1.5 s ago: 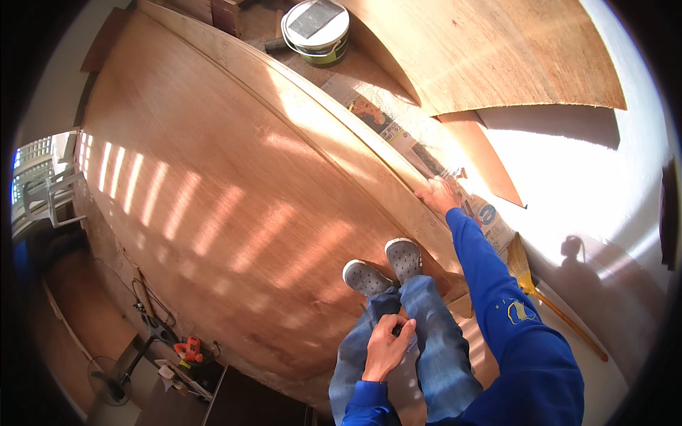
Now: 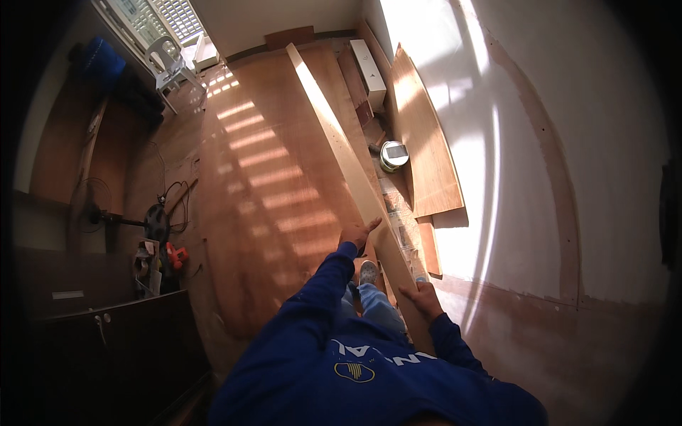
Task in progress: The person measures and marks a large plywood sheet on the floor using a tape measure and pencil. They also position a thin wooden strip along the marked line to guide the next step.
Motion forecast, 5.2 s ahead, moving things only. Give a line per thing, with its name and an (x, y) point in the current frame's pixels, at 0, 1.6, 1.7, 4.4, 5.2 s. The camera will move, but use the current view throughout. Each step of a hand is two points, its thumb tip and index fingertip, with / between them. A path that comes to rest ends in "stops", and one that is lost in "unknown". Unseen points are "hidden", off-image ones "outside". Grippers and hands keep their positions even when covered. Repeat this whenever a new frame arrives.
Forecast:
long thin pale wooden strip: (352, 170) (198, 210) (197, 212) (279, 205) (269, 202)
left hand: (375, 224)/(366, 232) (196, 355)/(227, 346) (190, 354)/(220, 346) (303, 339)/(304, 339) (305, 337)/(307, 338)
right hand: (402, 288)/(403, 292) (245, 148)/(244, 155) (241, 148)/(242, 154) (285, 218)/(289, 218) (273, 212)/(282, 209)

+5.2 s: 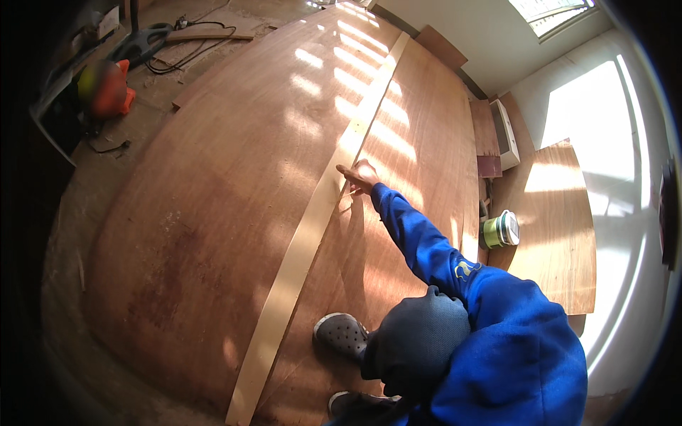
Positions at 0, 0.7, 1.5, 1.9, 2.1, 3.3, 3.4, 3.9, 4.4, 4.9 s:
long thin pale wooden strip: (346, 152) (348, 149) (320, 205) (317, 205) (320, 201) (344, 149) stops
left hand: (240, 423)/(237, 421) (241, 422)/(237, 421) (241, 420)/(238, 417) (234, 417)/(232, 414) (237, 419)/(236, 417) (230, 409)/(231, 408) stops
right hand: (339, 172)/(352, 181) (327, 163)/(344, 171) (333, 151)/(334, 150) (329, 152)/(336, 149) (330, 159)/(332, 155) (325, 162)/(344, 172) stops

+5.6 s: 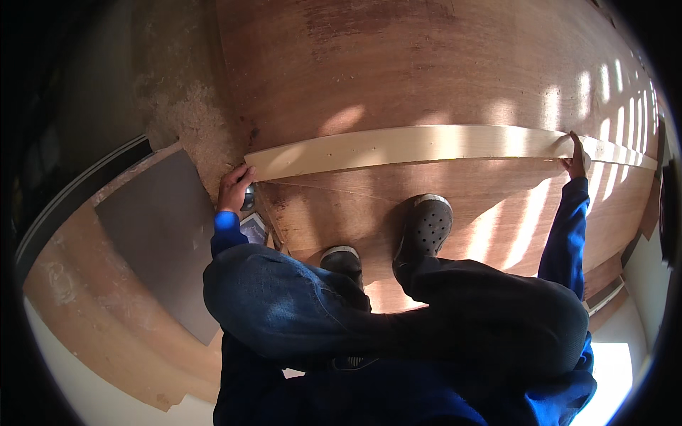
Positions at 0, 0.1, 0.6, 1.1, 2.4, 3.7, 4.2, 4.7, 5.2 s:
right hand: (573, 140)/(571, 130) (574, 139)/(572, 130) (573, 141)/(573, 131) (575, 135)/(572, 130) (562, 149)/(568, 139) (575, 133)/(570, 131) stops

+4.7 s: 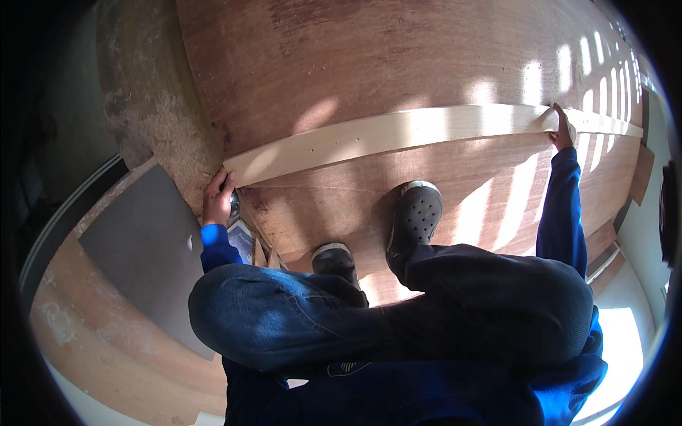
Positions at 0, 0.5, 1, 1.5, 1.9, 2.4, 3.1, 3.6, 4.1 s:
long thin pale wooden strip: (530, 119) (529, 120) (529, 119) (529, 119) (528, 120) (554, 92) stops
black tape measure: (233, 204) (235, 203) (236, 203) (235, 204) (235, 204) (163, 267) outside (570, 421) (596, 376)
left hand: (232, 173)/(233, 164) (234, 173)/(237, 166) (235, 173)/(237, 166) (234, 172)/(236, 164) (235, 177)/(228, 165) (145, 230)/(160, 222) unknown
right hand: (557, 105)/(553, 107) (555, 102)/(550, 107) (557, 104)/(552, 106) (557, 105)/(552, 106) (558, 108)/(556, 109) (526, 247)/(520, 248) unknown

